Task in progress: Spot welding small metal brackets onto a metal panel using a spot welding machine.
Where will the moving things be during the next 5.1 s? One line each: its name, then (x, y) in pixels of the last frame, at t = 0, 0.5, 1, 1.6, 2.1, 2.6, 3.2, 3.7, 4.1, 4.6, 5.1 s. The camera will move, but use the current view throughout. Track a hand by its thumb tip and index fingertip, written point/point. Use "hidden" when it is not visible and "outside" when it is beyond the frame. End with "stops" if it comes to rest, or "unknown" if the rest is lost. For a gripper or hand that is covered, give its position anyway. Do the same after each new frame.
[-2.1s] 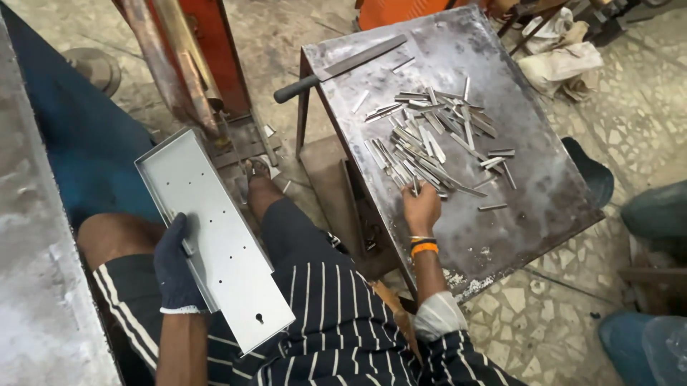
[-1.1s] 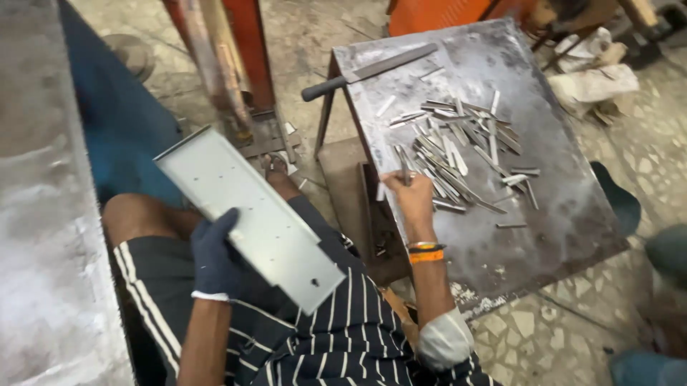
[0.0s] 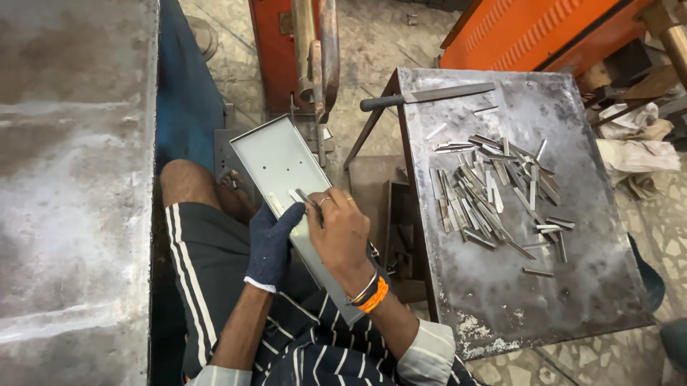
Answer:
grey metal panel: (297, 209) (296, 205) (307, 197) (311, 171) (316, 160) (321, 162) (309, 115) (306, 127) (310, 137) (246, 154) (238, 176)
flat metal strip: (307, 200) (306, 203) (342, 189) (349, 168) (352, 148) (354, 151) (351, 146) (353, 155) (337, 175) (317, 202) (313, 178)
small metal bracket: (295, 197) (293, 197) (333, 172) (335, 148) (341, 131) (343, 134) (341, 111) (324, 120) (310, 128) (293, 137) (292, 149)
left hand: (297, 210)/(296, 197) (296, 207)/(296, 196) (300, 201)/(300, 190) (305, 183)/(301, 161) (305, 155)/(301, 136) (312, 156)/(311, 135) (301, 105)/(298, 89) (308, 113)/(306, 91) (302, 127)/(301, 102) (252, 154)/(248, 133) (254, 180)/(249, 162)
right hand: (308, 204)/(312, 201) (312, 213)/(308, 194) (336, 190)/(343, 173) (341, 172)/(345, 140) (342, 147)/(344, 127) (347, 149)/(354, 143) (343, 147)/(352, 113) (345, 152)/(351, 120) (343, 167)/(350, 133) (304, 195)/(309, 155) (289, 172)/(307, 163)

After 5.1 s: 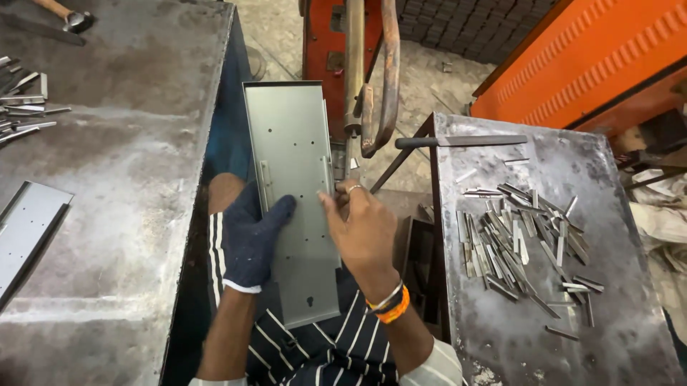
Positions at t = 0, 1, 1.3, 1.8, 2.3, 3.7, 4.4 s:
grey metal panel: (293, 202) (274, 228) (273, 222) (229, 227) (80, 344) outside outside
grey metal panel: (27, 236) (27, 236) (27, 236) (27, 236) (27, 236) (76, 239) (61, 178)
flat metal strip: (342, 204) (289, 214) (271, 240) (268, 273) (254, 275) (240, 313) (273, 255)
left hand: (288, 200)/(284, 183) (234, 200)/(246, 200) (228, 205)/(241, 204) (196, 214)/(212, 210) (70, 342)/(67, 352) (198, 243)/(162, 226) (95, 190)/(100, 172)
right hand: (321, 196)/(338, 189) (291, 215)/(273, 171) (284, 240)/(258, 194) (243, 269)/(263, 262) (235, 280)/(245, 270) (226, 323)/(240, 315) (253, 261)/(258, 262)

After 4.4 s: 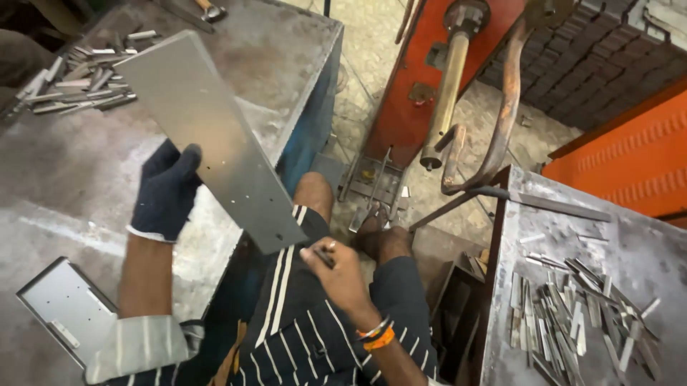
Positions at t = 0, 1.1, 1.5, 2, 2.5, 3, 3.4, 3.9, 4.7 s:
grey metal panel: (213, 145) (400, 290) (395, 276) (377, 280) (378, 276) (387, 258) (387, 264) (386, 266) (447, 255)
flat metal strip: (323, 257) (518, 323) (515, 318) (481, 304) (437, 285) (379, 260) (388, 247) (392, 256) (450, 230)
small metal bracket: hidden hidden hidden hidden hidden (367, 242) (374, 247) (381, 243) (443, 220)
left hand: (194, 154)/(201, 140) (330, 215)/(345, 219) (327, 218)/(327, 222) (349, 234)/(354, 229) (353, 233)/(357, 230) (362, 246)/(364, 239) (363, 248)/(365, 240) (363, 246)/(366, 238) (404, 246)/(400, 214)
right hand: (303, 258)/(307, 259) (508, 324)/(519, 328) (508, 332)/(518, 338) (513, 327)/(524, 333) unknown

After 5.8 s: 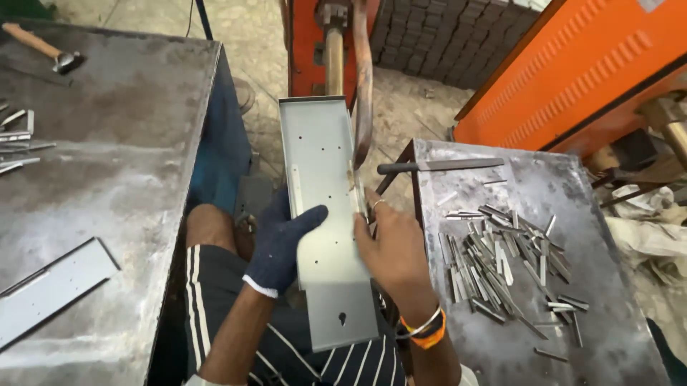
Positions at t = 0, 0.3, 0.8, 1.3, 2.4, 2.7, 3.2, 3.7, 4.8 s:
grey metal panel: (327, 220) (323, 198) (323, 198) (276, 236) outside outside outside outside hidden
grey metal panel: (48, 292) (48, 292) (48, 292) (48, 292) (48, 292) (21, 316) (116, 285) (133, 287) (278, 271)
flat metal strip: (363, 204) (363, 206) (366, 211) hidden (195, 335) (193, 328) (187, 324) (202, 312) (455, 291)
small metal bracket: (353, 189) (346, 163) (352, 165) (318, 190) hidden hidden hidden hidden hidden
left hand: (323, 209)/(319, 185) (316, 189)/(313, 166) (318, 192)/(318, 168) (283, 219)/(279, 192) outside (101, 312)/(47, 311) (162, 291)/(148, 282) (150, 276)/(135, 279) (266, 258)/(278, 254)
right hand: (358, 213)/(366, 186) (359, 212)/(361, 179) (361, 215)/(365, 201) (321, 227)/(334, 220) (198, 335)/(202, 336) (197, 330)/(201, 331) (192, 325)/(195, 328) (208, 311)/(207, 311) (443, 288)/(447, 294)

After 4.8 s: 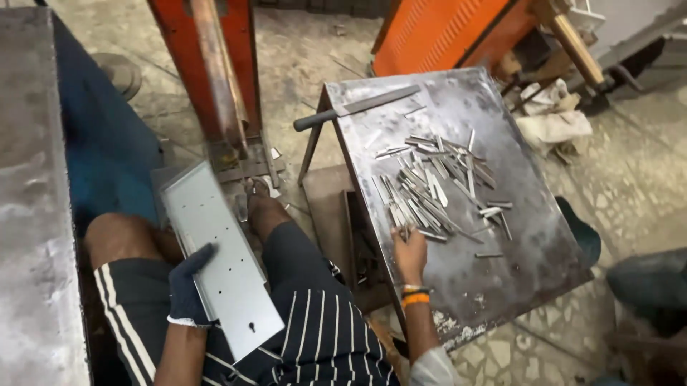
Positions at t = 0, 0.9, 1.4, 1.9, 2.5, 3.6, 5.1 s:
grey metal panel: (220, 259) (215, 257) (197, 265) (191, 266) (200, 275) (221, 243) (210, 187)
flat metal strip: (404, 228) (287, 243) (216, 257) (209, 263) (245, 235) (271, 195) (276, 188)
small metal bracket: hidden (258, 236) (191, 263) (192, 260) (233, 228) (258, 188) (250, 142)
left hand: (201, 250)/(215, 241) (203, 259)/(206, 247) (202, 264)/(211, 255) (202, 265)/(209, 256) (206, 265)/(211, 248) (226, 224)/(227, 200) (213, 167)/(213, 143)
right hand: (392, 229)/(397, 234) (270, 246)/(279, 242) (204, 266)/(214, 247) (212, 267)/(207, 249) (240, 241)/(239, 212) (261, 196)/(263, 174) (272, 197)/(267, 159)

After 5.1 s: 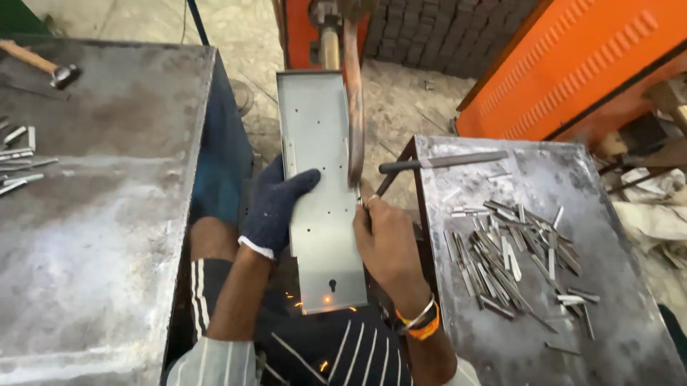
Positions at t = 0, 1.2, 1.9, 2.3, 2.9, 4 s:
grey metal panel: (322, 191) (149, 303) outside outside stops
grey metal panel: hidden outside outside outside (52, 283) (91, 234)
flat metal strip: (362, 204) (222, 281) (292, 269) (197, 280) (163, 312) (244, 234)
left hand: (314, 177)/(315, 158) (149, 287)/(140, 283) outside (82, 344)/(32, 343) (141, 286)/(102, 272) (80, 237)/(80, 224)
right hand: (357, 211)/(358, 177) (230, 282)/(241, 287) (292, 270)/(291, 271) (202, 286)/(200, 276) (173, 316)/(165, 311) (227, 236)/(237, 246)

